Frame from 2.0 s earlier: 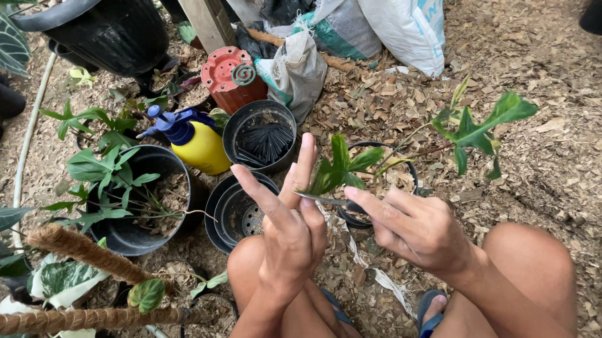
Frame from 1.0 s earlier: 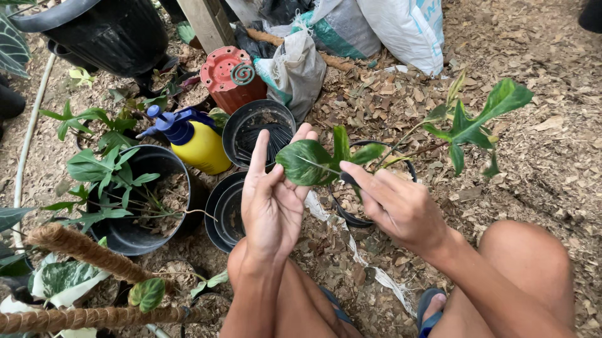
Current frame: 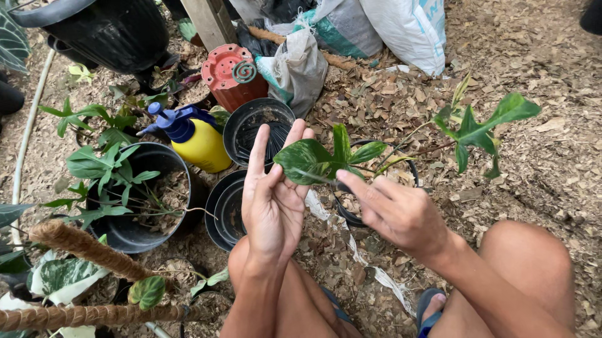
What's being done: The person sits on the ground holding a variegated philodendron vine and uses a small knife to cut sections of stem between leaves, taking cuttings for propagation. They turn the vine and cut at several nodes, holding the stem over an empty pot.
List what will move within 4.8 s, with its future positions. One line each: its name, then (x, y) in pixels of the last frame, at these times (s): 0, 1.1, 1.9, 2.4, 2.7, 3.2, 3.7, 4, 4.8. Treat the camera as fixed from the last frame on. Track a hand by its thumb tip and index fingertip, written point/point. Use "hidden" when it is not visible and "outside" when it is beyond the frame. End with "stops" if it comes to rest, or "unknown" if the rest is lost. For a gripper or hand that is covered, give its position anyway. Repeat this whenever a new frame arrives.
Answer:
small black-handled knife: (339, 185) (337, 175) (339, 183) (338, 181) (336, 184) (335, 187) (332, 185) (339, 178) (343, 169)
left hand: (276, 165)/(262, 123) (274, 146)/(306, 119) (265, 149)/(280, 119) (267, 148)/(282, 119) (266, 150)/(281, 120) (266, 151)/(283, 121) (265, 150)/(283, 120) (249, 147)/(270, 116) (285, 146)/(308, 130)
right hand: (364, 199)/(345, 171) (358, 190)/(342, 162) (363, 194)/(343, 169) (363, 197)/(342, 169) (363, 198)/(341, 171) (359, 197)/(338, 171) (355, 195)/(332, 169) (359, 186)/(341, 164) (366, 184)/(348, 157)

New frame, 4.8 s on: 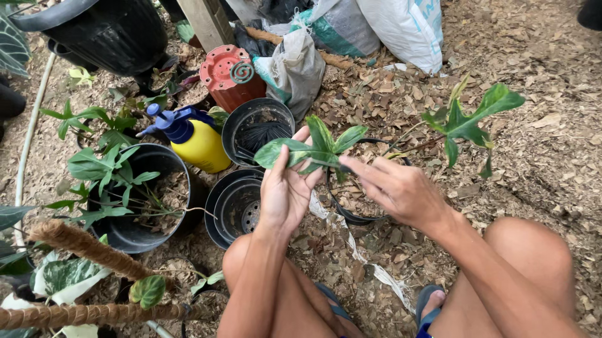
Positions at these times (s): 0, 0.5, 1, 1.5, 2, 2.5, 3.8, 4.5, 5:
small black-handled knife: (340, 167) (341, 173) (342, 175) (344, 189) (338, 183) (343, 177) (340, 187) (339, 180) (347, 167)
left hand: (282, 145)/(305, 129) (278, 145)/(301, 128) (279, 147)/(293, 122) (274, 147)/(282, 120) (269, 147)/(286, 124) (271, 149)/(285, 123) (266, 147)/(280, 124) (271, 145)/(294, 130) (270, 142)/(295, 125)
right hand: (363, 182)/(345, 155) (363, 188)/(345, 162) (366, 192)/(346, 166) (368, 197)/(348, 174) (360, 196)/(342, 171) (367, 193)/(347, 166) (362, 194)/(344, 174) (362, 191)/(343, 167) (365, 183)/(348, 159)

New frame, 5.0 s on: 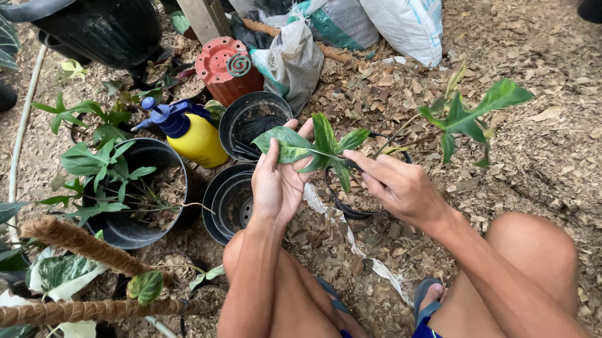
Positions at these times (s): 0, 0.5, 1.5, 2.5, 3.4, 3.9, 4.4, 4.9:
small black-handled knife: (346, 161) (346, 159) (353, 169) (349, 167) (343, 169) (357, 154) (349, 166) (358, 163)
left hand: (269, 137)/(294, 119) (263, 138)/(286, 120) (265, 132)/(287, 115) (264, 135)/(286, 117) (258, 136)/(280, 117) (292, 142)/(306, 129) (294, 139)/(304, 124) (291, 138)/(300, 121)
right hand: (364, 178)/(348, 153) (366, 177)/(350, 150) (374, 181)/(357, 159) (366, 182)/(352, 159) (360, 181)/(349, 155) (371, 169)/(360, 142) (366, 178)/(353, 152) (374, 180)/(361, 155)

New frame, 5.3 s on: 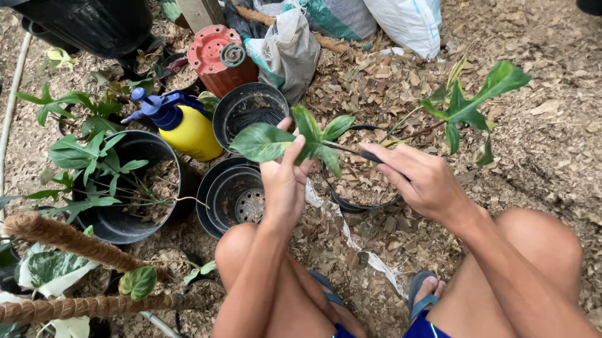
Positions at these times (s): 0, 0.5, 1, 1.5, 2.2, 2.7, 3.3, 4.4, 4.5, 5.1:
small black-handled knife: (362, 154) (368, 162) (357, 173) (357, 175) (361, 173) stops
left hand: (299, 142)/(289, 121) (327, 168)/(322, 152) (328, 168)/(327, 148) (328, 170)/(329, 148) (333, 171)/(332, 151) (335, 172)/(332, 152) (331, 167)/(332, 155) (331, 168)/(326, 151) (331, 168)/(325, 152) (330, 169)/(320, 158)
right hand: (380, 169)/(367, 143) (386, 177)/(375, 154) (378, 188)/(363, 163) (385, 193)/(364, 164) (387, 190)/(368, 161) (385, 189)/(368, 159) (383, 196)/(365, 164) stops

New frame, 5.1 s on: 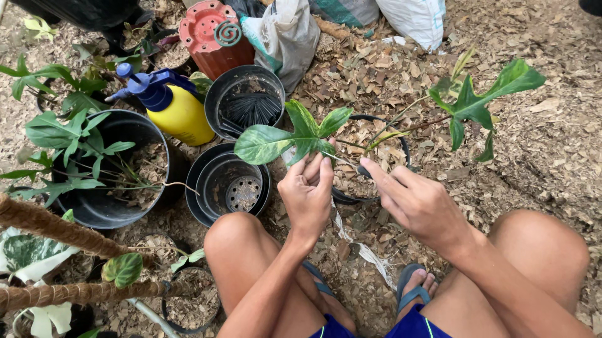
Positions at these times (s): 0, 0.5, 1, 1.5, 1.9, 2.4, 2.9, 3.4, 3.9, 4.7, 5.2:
small black-handled knife: (359, 168) (357, 166) (353, 169) (351, 174) (352, 172) (352, 175) (352, 174) (367, 163) (357, 170) (363, 160) (366, 151)
variegated philodendron vine: (316, 139) (319, 138) (322, 142) (326, 142) (324, 142) (330, 140) (329, 140) (331, 139) (328, 141) (323, 140) (318, 128)
left hand: (326, 160)/(316, 148) (319, 158)/(329, 147) (319, 157)/(328, 147) (323, 159)/(333, 150) (308, 154)/(330, 150) (315, 156)/(340, 146) (315, 157)/(341, 144) (318, 158)/(340, 147) (318, 160)/(341, 148) (315, 159)/(335, 150) (289, 142)/(299, 130)
right hand: (383, 192)/(364, 158) (378, 189)/(364, 155) (370, 192)/(362, 157) (370, 196)/(362, 162) (370, 197)/(360, 163) (369, 195)/(360, 162) (371, 195)/(361, 162) (381, 187)/(373, 153) (376, 192)/(366, 158) (382, 180)/(369, 145) (387, 168)/(371, 137)

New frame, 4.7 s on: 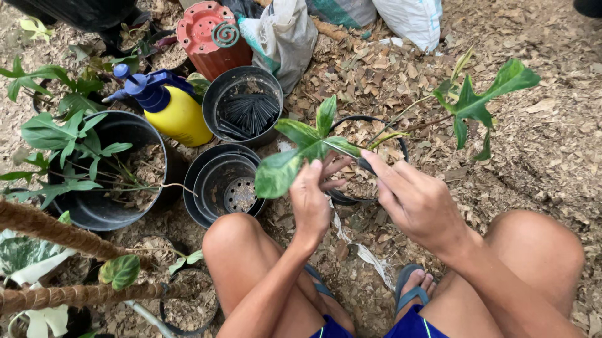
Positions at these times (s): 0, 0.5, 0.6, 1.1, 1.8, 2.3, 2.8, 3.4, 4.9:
small black-handled knife: (361, 161) (364, 151) (362, 150) (349, 150) (348, 158) (356, 152) (361, 155) (363, 158) (354, 163)
variegated philodendron vine: (321, 141) (316, 129) (316, 130) (330, 138) (326, 135) (316, 131) (320, 133) stops
left hand: (313, 160)/(334, 151) (287, 142)/(297, 131) (291, 144)/(295, 132) (296, 146)/(308, 136) (291, 144)/(303, 134) (318, 147)/(322, 136) (322, 153)/(318, 141) (322, 157)/(322, 144) (325, 157)/(328, 140)
right hand: (380, 181)/(367, 146) (385, 168)/(369, 137) (383, 165)/(366, 134) (370, 165)/(351, 138) (375, 172)/(354, 144) (374, 169)/(359, 141) (380, 174)/(364, 145) (383, 177)/(368, 148) (380, 181)/(361, 151)

